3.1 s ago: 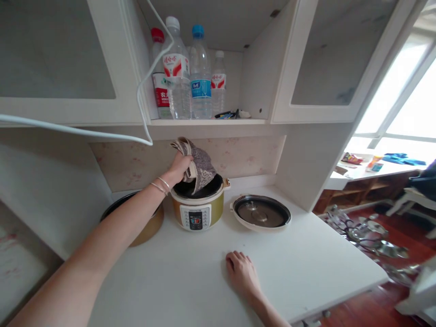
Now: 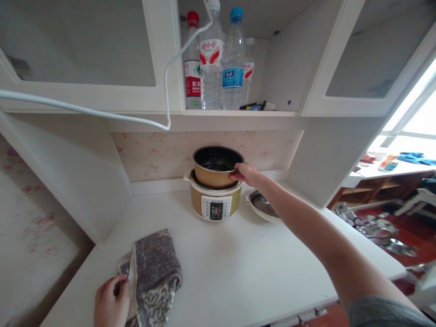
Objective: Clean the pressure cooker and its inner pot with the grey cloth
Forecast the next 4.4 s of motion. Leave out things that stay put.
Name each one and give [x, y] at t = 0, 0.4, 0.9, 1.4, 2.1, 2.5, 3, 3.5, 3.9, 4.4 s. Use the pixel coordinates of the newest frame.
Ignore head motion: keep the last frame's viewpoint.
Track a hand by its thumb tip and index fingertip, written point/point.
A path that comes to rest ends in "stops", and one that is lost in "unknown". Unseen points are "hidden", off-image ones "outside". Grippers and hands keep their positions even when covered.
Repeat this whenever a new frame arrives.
grey patterned cloth: [153, 277] [156, 273] [158, 270] [167, 261] [159, 260] stops
white and brown cooker lid: [262, 206] [262, 206] [262, 206] [262, 206] [273, 205] [274, 197] [272, 197] [238, 175] [216, 173] [215, 173]
left hand: [128, 281]/[127, 277] [129, 280]/[126, 277] [130, 280]/[128, 277] [143, 256]/[138, 252] [191, 252]/[192, 248] [192, 256]/[195, 252] [194, 257]/[198, 254] [194, 253]/[198, 254] [192, 248]/[196, 248] [193, 248]/[196, 250]

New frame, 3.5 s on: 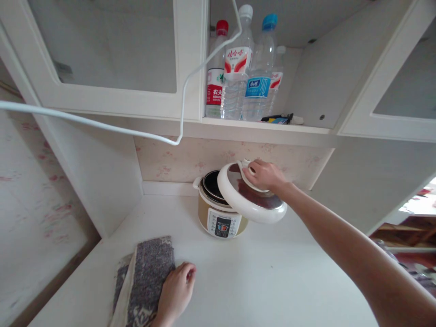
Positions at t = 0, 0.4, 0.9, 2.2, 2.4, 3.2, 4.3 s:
grey patterned cloth: [144, 280] [144, 280] [144, 280] [144, 280] [144, 280] [148, 278] [269, 194]
white and brown cooker lid: [251, 192] [226, 185] stops
left hand: [192, 272]/[196, 273] [191, 265]/[195, 265] [192, 265]/[195, 268] [195, 186]/[198, 185] [194, 189]/[197, 185] [158, 297]/[160, 265] [278, 195]/[269, 186]
right hand: [245, 169]/[250, 170] [216, 169]/[221, 168] [220, 168]/[222, 167] unknown

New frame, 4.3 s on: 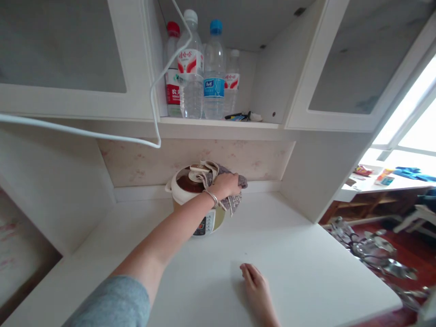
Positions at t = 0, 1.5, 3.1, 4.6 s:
grey patterned cloth: [226, 186] [180, 182] [161, 166] [181, 183]
left hand: [243, 187]/[236, 180] [183, 174]/[180, 171] [166, 151]/[161, 148] [182, 173]/[179, 170]
right hand: [243, 266]/[240, 274] [230, 266]/[231, 278] [230, 231]/[228, 225] [216, 187]/[220, 178]

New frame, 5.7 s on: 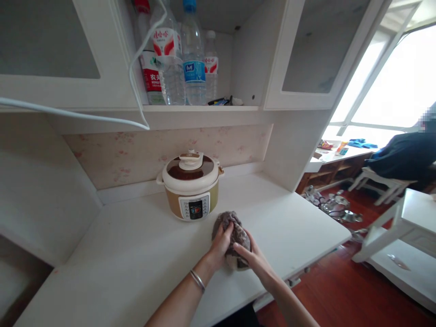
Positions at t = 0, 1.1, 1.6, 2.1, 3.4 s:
grey patterned cloth: [232, 236] [257, 222] stops
white and brown cooker lid: [190, 170] [190, 170] [199, 169] hidden [238, 163]
gold and white pressure cooker: [193, 199] [193, 199] [200, 197] hidden [236, 185]
left hand: [234, 222]/[239, 223] [164, 192]/[165, 189] [180, 199]/[175, 194] unknown
right hand: [237, 242]/[239, 228] [240, 200]/[238, 198] [230, 170]/[225, 169] [264, 182]/[263, 180] [197, 244]/[191, 235]

